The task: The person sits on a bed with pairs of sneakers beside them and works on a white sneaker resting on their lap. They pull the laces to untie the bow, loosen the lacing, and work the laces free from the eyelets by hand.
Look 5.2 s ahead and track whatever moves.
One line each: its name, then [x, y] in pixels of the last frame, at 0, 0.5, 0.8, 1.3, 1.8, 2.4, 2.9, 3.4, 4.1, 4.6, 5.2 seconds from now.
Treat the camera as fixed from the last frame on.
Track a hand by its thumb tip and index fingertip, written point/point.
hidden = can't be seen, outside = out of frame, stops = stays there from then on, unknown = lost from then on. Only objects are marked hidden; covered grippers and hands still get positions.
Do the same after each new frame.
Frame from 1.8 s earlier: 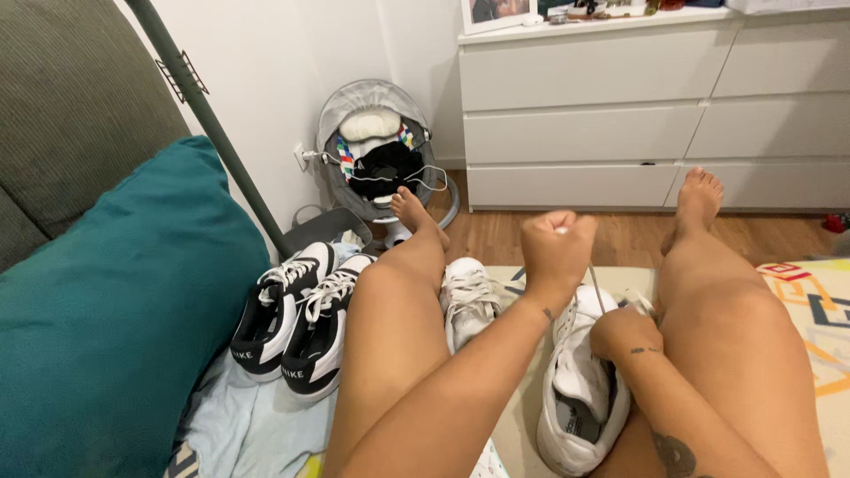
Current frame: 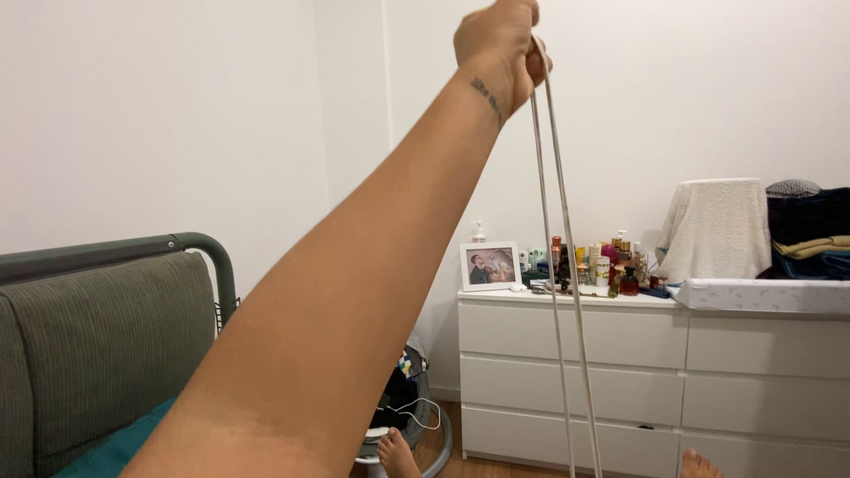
white shoelace: [555, 226] [533, 387] outside outside outside outside outside outside outside outside outside

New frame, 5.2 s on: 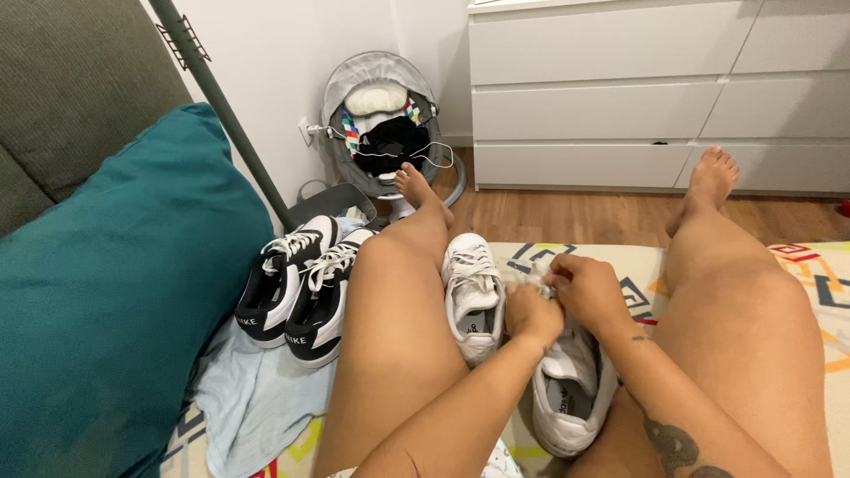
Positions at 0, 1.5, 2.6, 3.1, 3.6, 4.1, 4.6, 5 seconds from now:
white shoelace: [538, 280] [550, 277] [543, 275] [551, 227] [655, 208] [664, 274] [678, 276] [647, 347]
left hand: [555, 291]/[544, 290] [556, 291]/[539, 290] [546, 297]/[536, 278] [561, 228]/[569, 240] [677, 201]/[680, 208] [685, 240]/[685, 229] [642, 258]/[607, 230] [550, 301]/[548, 270]
right hand: [558, 277]/[559, 269] [555, 294]/[558, 288] [553, 293]/[562, 289] [589, 236]/[584, 230] [561, 295]/[574, 297] [676, 270]/[702, 227] [693, 263]/[696, 270] [625, 305]/[651, 278]

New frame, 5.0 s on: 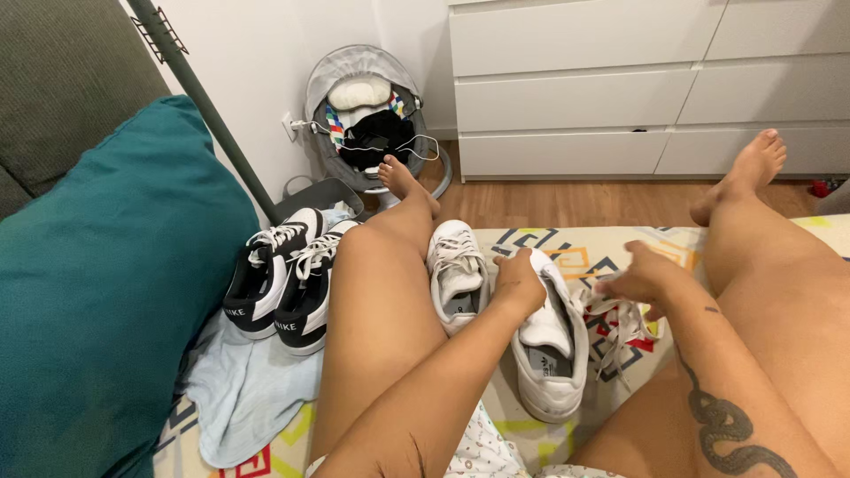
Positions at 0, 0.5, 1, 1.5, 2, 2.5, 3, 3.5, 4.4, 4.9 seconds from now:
white sneaker: [550, 337] [601, 329] [580, 325] [551, 309] stops
white sneaker: [458, 276] [458, 276] [458, 276] [455, 287] [487, 299] [498, 302] stops
white shoelace: [615, 319] [618, 284] stops
white shoelace: [457, 255] [457, 255] [457, 255] [457, 255] [472, 252] [466, 248] [468, 254] [468, 256] [471, 251] [474, 238]
left hand: [531, 284]/[529, 255] [574, 263]/[575, 256] [490, 241]/[490, 224] [464, 256]/[454, 256] [500, 280]/[502, 266] [496, 248]/[497, 250] [460, 241]/[430, 223] [495, 283]/[491, 263] [500, 280]/[488, 274] [507, 263]/[489, 262]
right hand: [601, 285]/[625, 259] [623, 295]/[621, 300] [549, 260]/[575, 248] [491, 287]/[494, 289] [512, 312]/[532, 272] [512, 260]/[518, 254] [556, 236]/[573, 205] [507, 277]/[503, 273] [505, 271]/[498, 256] [513, 250]/[515, 241]

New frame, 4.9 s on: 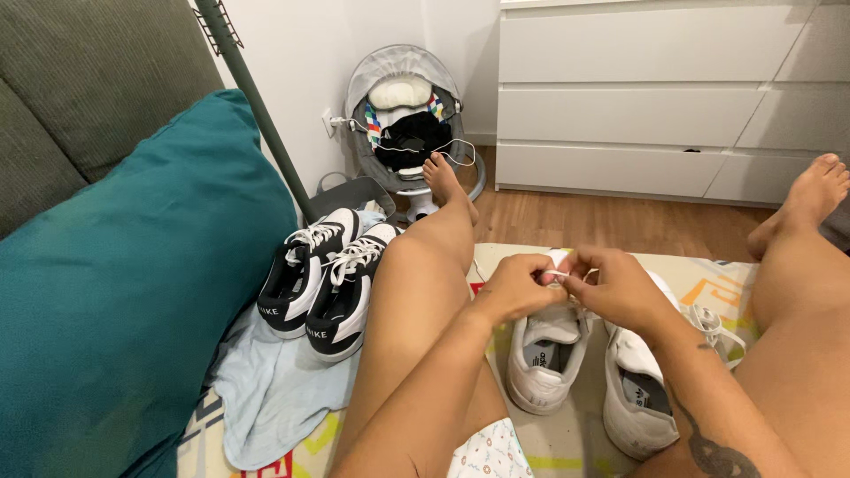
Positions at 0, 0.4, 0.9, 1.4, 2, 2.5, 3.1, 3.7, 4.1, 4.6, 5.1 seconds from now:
white shoelace: [558, 276] [561, 280] [551, 265] [556, 283] [555, 286] [532, 281] [547, 288] [540, 285] [537, 297] [547, 297] [551, 290]
left hand: [562, 290]/[540, 287] [563, 248]/[560, 273] [554, 240]/[559, 241] [579, 305]/[579, 293] [537, 259]/[551, 257] [531, 293]/[529, 271] [531, 309]/[540, 286] [530, 300]/[532, 292] [538, 303]/[536, 297] [530, 312]/[525, 299] [531, 302]/[527, 294]
right hand: [570, 277]/[574, 267] [577, 260]/[578, 264] [561, 288]/[573, 281] [572, 278]/[571, 277] [587, 314]/[591, 324] [543, 300]/[540, 293] [566, 282]/[579, 275] [523, 328]/[544, 315] [528, 315]/[542, 313] [569, 299]/[576, 303] [578, 248]/[568, 268]

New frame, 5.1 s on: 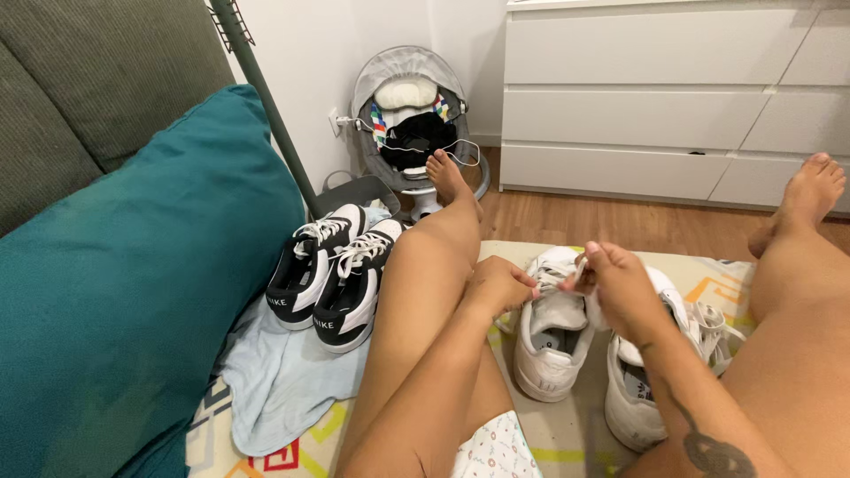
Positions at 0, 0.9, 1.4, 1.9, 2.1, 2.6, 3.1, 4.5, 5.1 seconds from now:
white shoelace: [560, 276] [572, 285] [559, 268] [550, 261] [518, 263] [538, 264] [523, 276] [565, 278] [564, 278]
left hand: [537, 298]/[533, 290] [564, 286]/[561, 283] [552, 249]/[544, 257] [520, 226]/[507, 242] [462, 203]/[479, 232] [527, 239]/[511, 213] [491, 227]/[491, 229] [535, 294]/[527, 286] [535, 295]/[523, 288]
right hand: [584, 243]/[574, 264] [580, 304]/[588, 291] [580, 303]/[594, 303] [586, 314]/[594, 311] [584, 315]/[594, 311] [595, 306]/[595, 295] [582, 307]/[571, 288] [583, 258]/[598, 287] [565, 296]/[602, 266]

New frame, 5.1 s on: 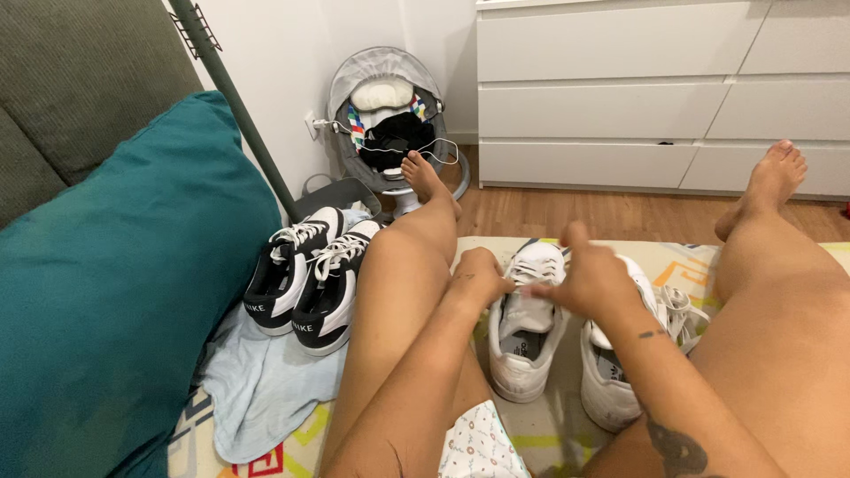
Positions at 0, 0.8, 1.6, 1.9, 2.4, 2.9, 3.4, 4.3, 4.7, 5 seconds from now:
white shoelace: [534, 271] [526, 269] [540, 279] [536, 270] [608, 248] [536, 272] [538, 277] [500, 246] [513, 252] [524, 264]
left hand: [509, 289]/[498, 282] [510, 285]/[498, 274] [535, 292]/[534, 283] [534, 273]/[528, 267] [539, 286]/[533, 281] [532, 287]/[527, 280] [521, 255]/[517, 245] [438, 199]/[464, 208] [490, 228]/[478, 190] [511, 241]/[511, 239]
right hand: [535, 288]/[569, 258] [558, 238]/[554, 251] [542, 295]/[555, 286] [550, 288]/[564, 290] [623, 225]/[604, 235] [541, 292]/[541, 278] [563, 293]/[570, 288] stops

